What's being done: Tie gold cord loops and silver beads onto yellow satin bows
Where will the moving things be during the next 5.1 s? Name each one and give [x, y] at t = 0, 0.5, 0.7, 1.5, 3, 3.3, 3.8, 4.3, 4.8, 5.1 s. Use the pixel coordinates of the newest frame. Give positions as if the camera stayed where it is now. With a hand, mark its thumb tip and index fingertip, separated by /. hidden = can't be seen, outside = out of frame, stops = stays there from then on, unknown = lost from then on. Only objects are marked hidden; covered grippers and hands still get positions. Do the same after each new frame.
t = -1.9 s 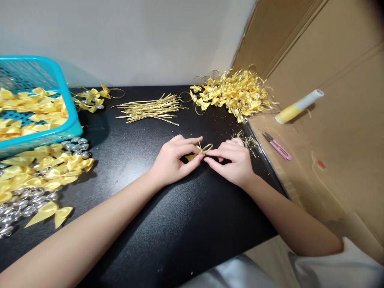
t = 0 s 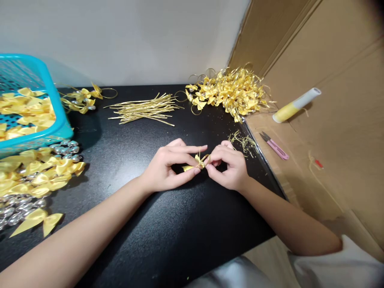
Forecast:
yellow satin bow with gold cord and silver bead: [197, 163] [195, 163] [195, 160] [194, 156] [197, 170] [195, 170] [195, 170] [194, 170] [196, 172] [197, 174]
left hand: [200, 170]/[201, 172] [194, 165]/[199, 164] [191, 161]/[195, 162] [186, 155]/[192, 156] [191, 162]/[194, 159] [186, 156]/[188, 152] [188, 156]/[185, 159] [194, 155]/[194, 159] [197, 160]/[194, 165] [198, 165]/[197, 168]
right hand: [207, 163]/[207, 168] [210, 159]/[211, 163] [209, 156]/[208, 161] [218, 163]/[219, 167] [202, 159]/[202, 164] stops

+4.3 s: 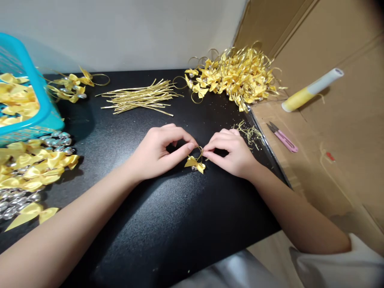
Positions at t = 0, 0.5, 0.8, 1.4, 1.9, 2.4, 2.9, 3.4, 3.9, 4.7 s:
yellow satin bow with gold cord and silver bead: [195, 163] [197, 166] [198, 167] [199, 167] [200, 168] [199, 168] [198, 168] [200, 169] [200, 169] [198, 165]
left hand: [194, 147]/[194, 151] [198, 153]/[195, 157] [199, 158]/[197, 161] [197, 158]/[197, 161] [197, 159]/[196, 162] [199, 157]/[197, 163] [199, 157]/[197, 163] [195, 160]/[196, 164] [197, 158]/[195, 163] [199, 152]/[201, 155]
right hand: [203, 152]/[203, 157] [202, 152]/[203, 156] [202, 152]/[202, 157] [201, 153]/[200, 155] [201, 153]/[200, 154] [201, 153]/[198, 154] [200, 153]/[198, 152] [203, 150]/[202, 151] [204, 144]/[203, 147] [204, 145]/[204, 148]

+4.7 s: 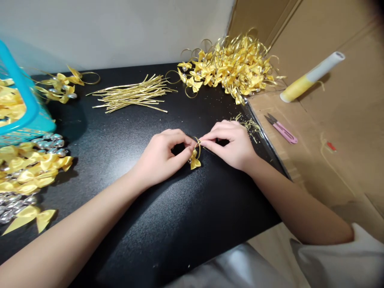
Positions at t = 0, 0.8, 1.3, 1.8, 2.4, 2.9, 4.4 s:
yellow satin bow with gold cord and silver bead: [194, 161] [196, 162] [196, 163] [194, 165] [194, 166] [193, 166] [188, 165]
left hand: [194, 148]/[197, 151] [197, 149]/[193, 156] [197, 150]/[194, 157] [197, 153]/[192, 159] [197, 154]/[191, 161] stops
right hand: [200, 141]/[199, 143] [201, 139]/[200, 142] [203, 136]/[202, 139] [206, 132]/[205, 136] [210, 129]/[209, 132] [213, 126]/[212, 131] [219, 122]/[218, 126]

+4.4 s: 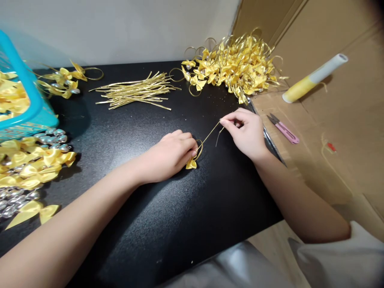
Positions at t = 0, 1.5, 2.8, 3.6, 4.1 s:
yellow satin bow with gold cord and silver bead: [191, 163] [190, 167] [185, 168] stops
left hand: [198, 152]/[192, 159] [196, 157]/[190, 162] [193, 159]/[186, 166] stops

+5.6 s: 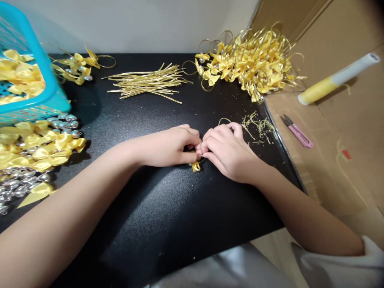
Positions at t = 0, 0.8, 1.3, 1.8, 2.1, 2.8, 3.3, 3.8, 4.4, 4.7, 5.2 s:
yellow satin bow with gold cord and silver bead: [196, 166] [195, 166] [196, 167] [197, 167] [199, 167] [203, 159] [201, 158] [204, 163] [203, 160] stops
left hand: [202, 158]/[195, 161] [198, 159]/[197, 162] [195, 159]/[196, 162] [197, 159]/[195, 161] [199, 160]/[197, 163] [202, 154]/[201, 153] [203, 148]/[202, 141] [208, 154]/[200, 142] [206, 152]/[201, 145] [204, 151]/[202, 147] [205, 155]/[212, 151]
right hand: [204, 151]/[203, 154] [207, 149]/[207, 153] [206, 152]/[206, 154] [204, 150]/[203, 155] [205, 149]/[205, 155] [206, 147]/[206, 152] [206, 147]/[205, 150] [206, 148]/[204, 150] [278, 126]/[277, 124] [284, 140]/[293, 133] [293, 136]/[295, 135]

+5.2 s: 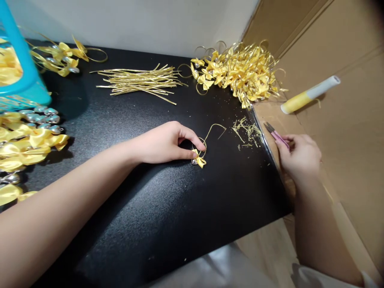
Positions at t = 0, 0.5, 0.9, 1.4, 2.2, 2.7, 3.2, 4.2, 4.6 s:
yellow satin bow with gold cord and silver bead: [199, 159] [201, 157] [201, 158] [202, 157] [202, 158] [203, 159] [202, 159] [199, 141] [196, 144]
pink thread snips: [278, 138] [226, 158] [223, 155] [222, 154] [223, 154] [235, 147] [280, 134] [294, 133] [294, 133]
left hand: [198, 156]/[205, 152] [202, 159]/[206, 150] [201, 159]/[207, 150] [202, 159]/[206, 150] [202, 159]/[207, 151] [202, 161]/[207, 150] [193, 128]/[194, 124] [191, 134]/[186, 143] [192, 134]/[187, 143]
right hand: [276, 141]/[278, 140] [228, 159]/[224, 162] [217, 157]/[225, 165] [215, 154]/[225, 165] [214, 154]/[225, 164] [232, 147]/[233, 153] [276, 135]/[276, 132] [204, 140]/[208, 157] [200, 148]/[209, 159]

